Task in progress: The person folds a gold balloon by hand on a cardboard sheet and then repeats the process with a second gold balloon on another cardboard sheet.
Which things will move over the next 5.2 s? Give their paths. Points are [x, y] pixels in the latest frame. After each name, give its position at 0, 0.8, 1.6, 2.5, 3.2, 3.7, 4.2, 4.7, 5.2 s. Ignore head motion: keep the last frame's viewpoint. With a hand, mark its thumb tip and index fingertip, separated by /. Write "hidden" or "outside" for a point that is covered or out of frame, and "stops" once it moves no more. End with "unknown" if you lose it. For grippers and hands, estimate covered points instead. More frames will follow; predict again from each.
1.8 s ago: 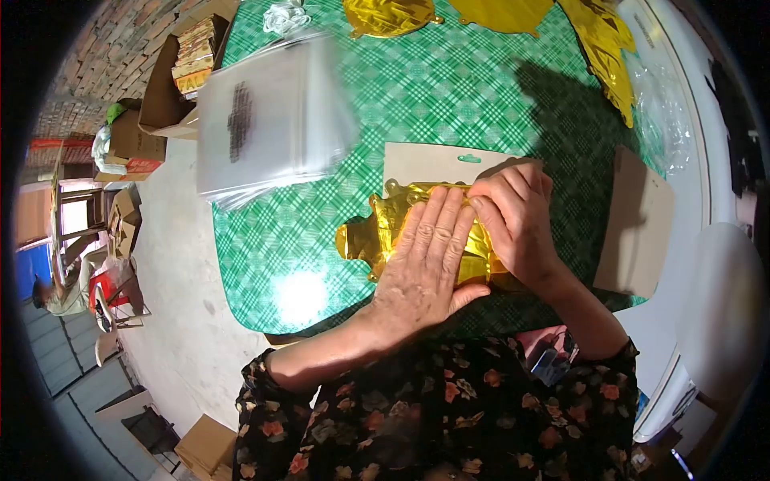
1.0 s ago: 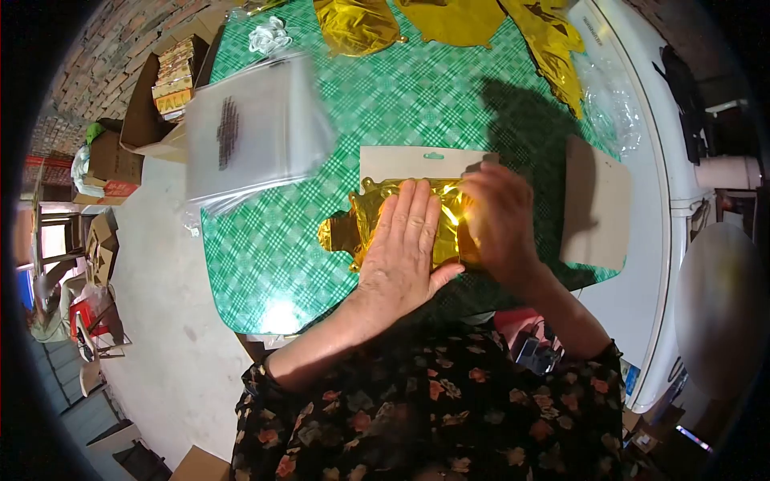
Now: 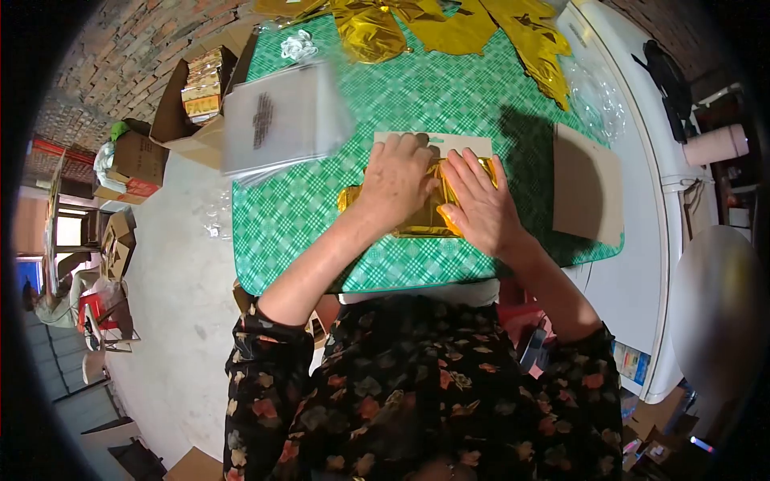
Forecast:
gold foil balloon: [427, 200] [413, 206] [412, 207] [419, 192] stops
cardboard sheet with hang slot: [433, 178] [424, 180] [421, 182] [430, 200] [423, 191] stops
left hand: [434, 181]/[433, 150] [425, 181]/[409, 161] [418, 187]/[401, 174] [400, 162]/[393, 166] [402, 175]/[399, 185] [380, 174]/[369, 147] [384, 163]/[399, 139] [374, 187]/[391, 173] [368, 177]/[396, 163]
right hand: [445, 208]/[447, 165] [442, 205]/[434, 167] [448, 204]/[436, 165] [445, 261]/[441, 197] [459, 216]/[443, 193] [460, 223]/[442, 201] [454, 222]/[440, 203] stops

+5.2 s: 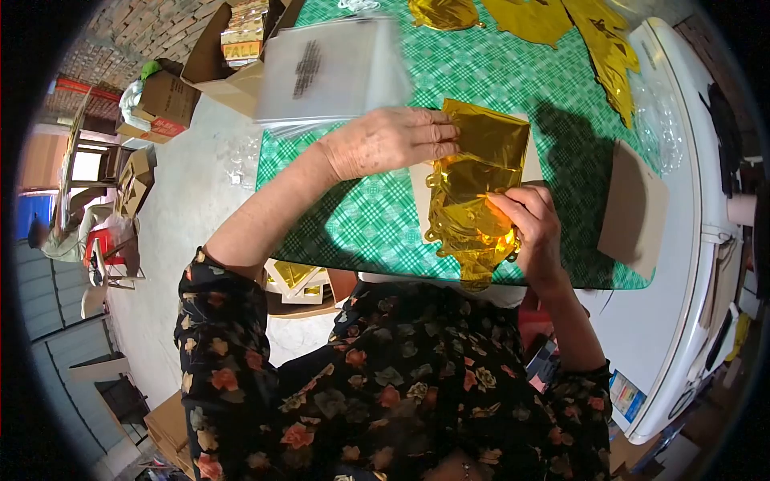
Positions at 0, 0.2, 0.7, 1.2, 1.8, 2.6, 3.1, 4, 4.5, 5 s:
left hand: [421, 151]/[455, 142] [424, 152]/[460, 145] [431, 157]/[464, 152] [432, 167]/[466, 162] [432, 168]/[461, 158] [438, 169]/[453, 159] [440, 169]/[450, 159] [438, 174]/[452, 162] [491, 167]/[516, 135] [496, 181]/[514, 136]
right hand: [502, 215]/[495, 194] [501, 215]/[495, 194] [504, 217]/[495, 195] [505, 217]/[494, 195] [520, 238]/[509, 203] [456, 185]/[460, 184] [447, 180]/[459, 185] [445, 219]/[446, 200] [452, 222]/[452, 193] [456, 263]/[472, 226]

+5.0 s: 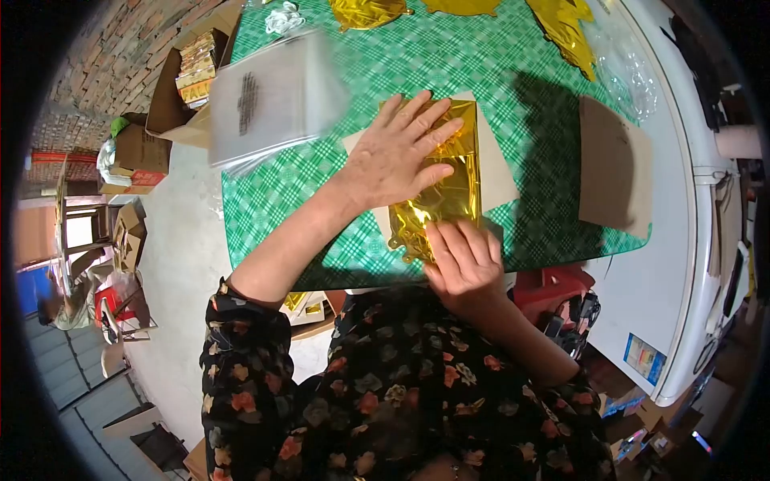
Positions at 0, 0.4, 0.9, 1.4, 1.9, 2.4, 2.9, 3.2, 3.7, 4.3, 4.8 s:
gold foil balloon: [437, 180] [435, 184] [435, 207] [433, 219] [435, 203] [431, 183] [426, 180] stops
cardboard sheet with hang slot: [431, 166] [430, 168] [428, 190] [428, 200] stops
left hand: [450, 170]/[460, 119] [451, 176]/[463, 121] [453, 204]/[459, 142] [450, 207]/[459, 153] [447, 202]/[459, 152] [429, 197]/[439, 160] [400, 240]/[382, 219] [397, 216]/[385, 216] [404, 228]/[384, 212] [398, 215]/[387, 210] [397, 202]/[387, 198]
right hand: [427, 263]/[434, 223] [462, 251]/[471, 194] [467, 286]/[478, 225] [471, 264]/[462, 246] [478, 250]/[470, 236] [470, 201]/[473, 194] [469, 190]/[474, 189] [468, 186]/[473, 187] [467, 185]/[474, 185] [471, 215]/[481, 197] [467, 205]/[477, 186]

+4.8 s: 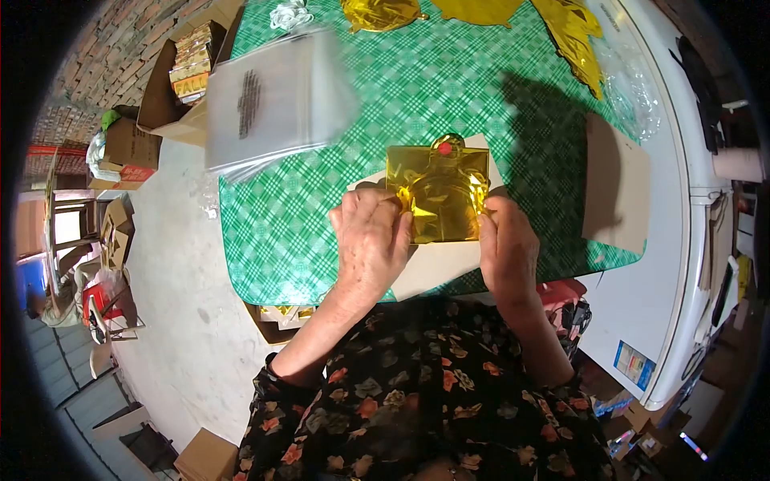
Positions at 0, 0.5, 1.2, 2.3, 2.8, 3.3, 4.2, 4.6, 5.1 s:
left hand: [407, 217]/[398, 213] [457, 275]/[464, 227] [406, 244]/[376, 180] [403, 214]/[399, 169] [459, 268]/[467, 210] [460, 268]/[461, 197] [464, 259]/[472, 212] [464, 259]/[468, 215] [464, 260]/[463, 217]
right hand: [476, 222]/[487, 204] [478, 218]/[490, 198] [481, 218]/[487, 198] [486, 218]/[489, 198] [484, 217]/[489, 191] [482, 220]/[488, 190] [464, 189]/[463, 162] [464, 187]/[462, 168] [452, 185]/[456, 172]

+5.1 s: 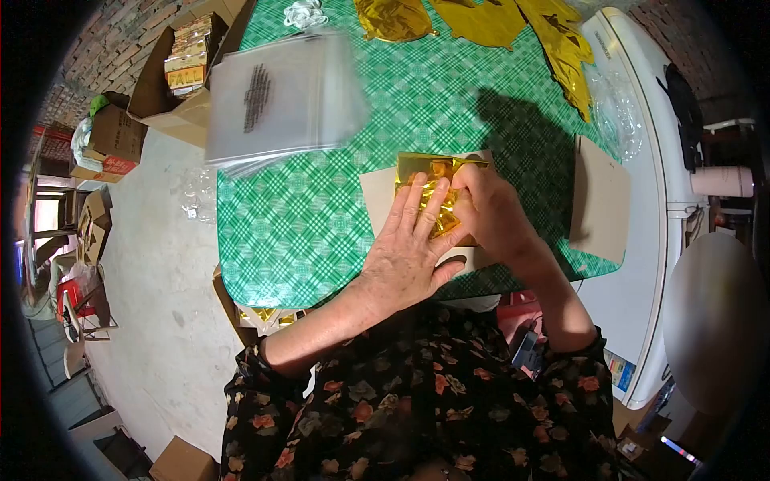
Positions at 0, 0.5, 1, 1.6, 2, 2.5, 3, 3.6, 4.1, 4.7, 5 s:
gold foil balloon: [443, 197] [442, 198] [447, 199] [442, 201] [440, 201] [440, 202] [439, 204] [441, 206] [442, 208] [462, 194] [483, 204]
left hand: [463, 265]/[463, 225] [464, 264]/[464, 219] [452, 230]/[454, 178] [442, 199]/[435, 150] [442, 194]/[430, 138] [441, 198]/[430, 145] [436, 199]/[426, 151] [434, 195]/[429, 152] [437, 198]/[431, 163] [449, 186]/[436, 156] [444, 216]/[460, 208]
right hand: [455, 194]/[460, 182] [445, 183]/[443, 167] [453, 180]/[456, 144] [450, 177]/[471, 131] [450, 178]/[473, 130] [449, 178]/[476, 129] [448, 181]/[479, 128] [447, 183]/[466, 153] [447, 185]/[466, 160] [486, 185]/[494, 141] [485, 225]/[500, 171]

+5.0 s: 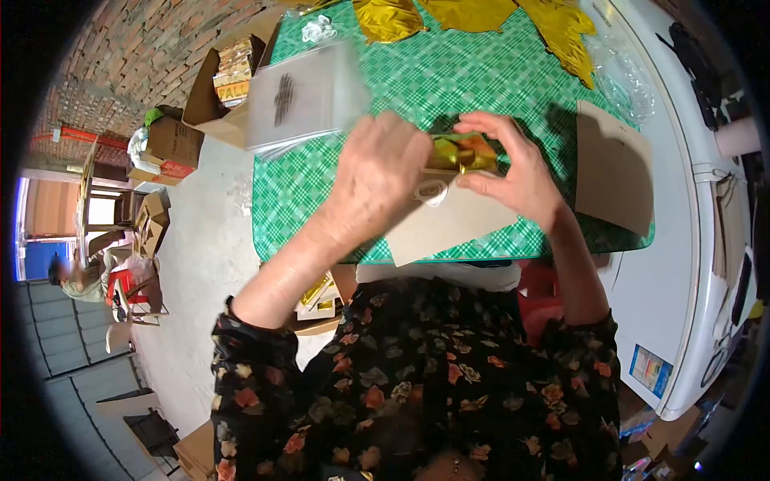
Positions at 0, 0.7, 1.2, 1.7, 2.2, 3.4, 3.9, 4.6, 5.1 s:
gold foil balloon: [449, 154] [435, 191] [438, 193] [442, 189] [442, 191] [425, 197] stops
left hand: [415, 167]/[419, 154] [454, 240]/[450, 204] [458, 219]/[453, 168] [459, 223]/[449, 164] [461, 226]/[436, 159] [383, 220]/[379, 184] [393, 235]/[393, 201] [394, 206]/[389, 197] [395, 206]/[399, 184]
right hand: [461, 177]/[461, 123] [470, 217]/[464, 200] [471, 218]/[456, 191] [451, 214]/[459, 157] [474, 217]/[488, 164] [412, 198]/[408, 151] [412, 200]/[404, 155] [408, 215]/[399, 161] [404, 225]/[402, 161]

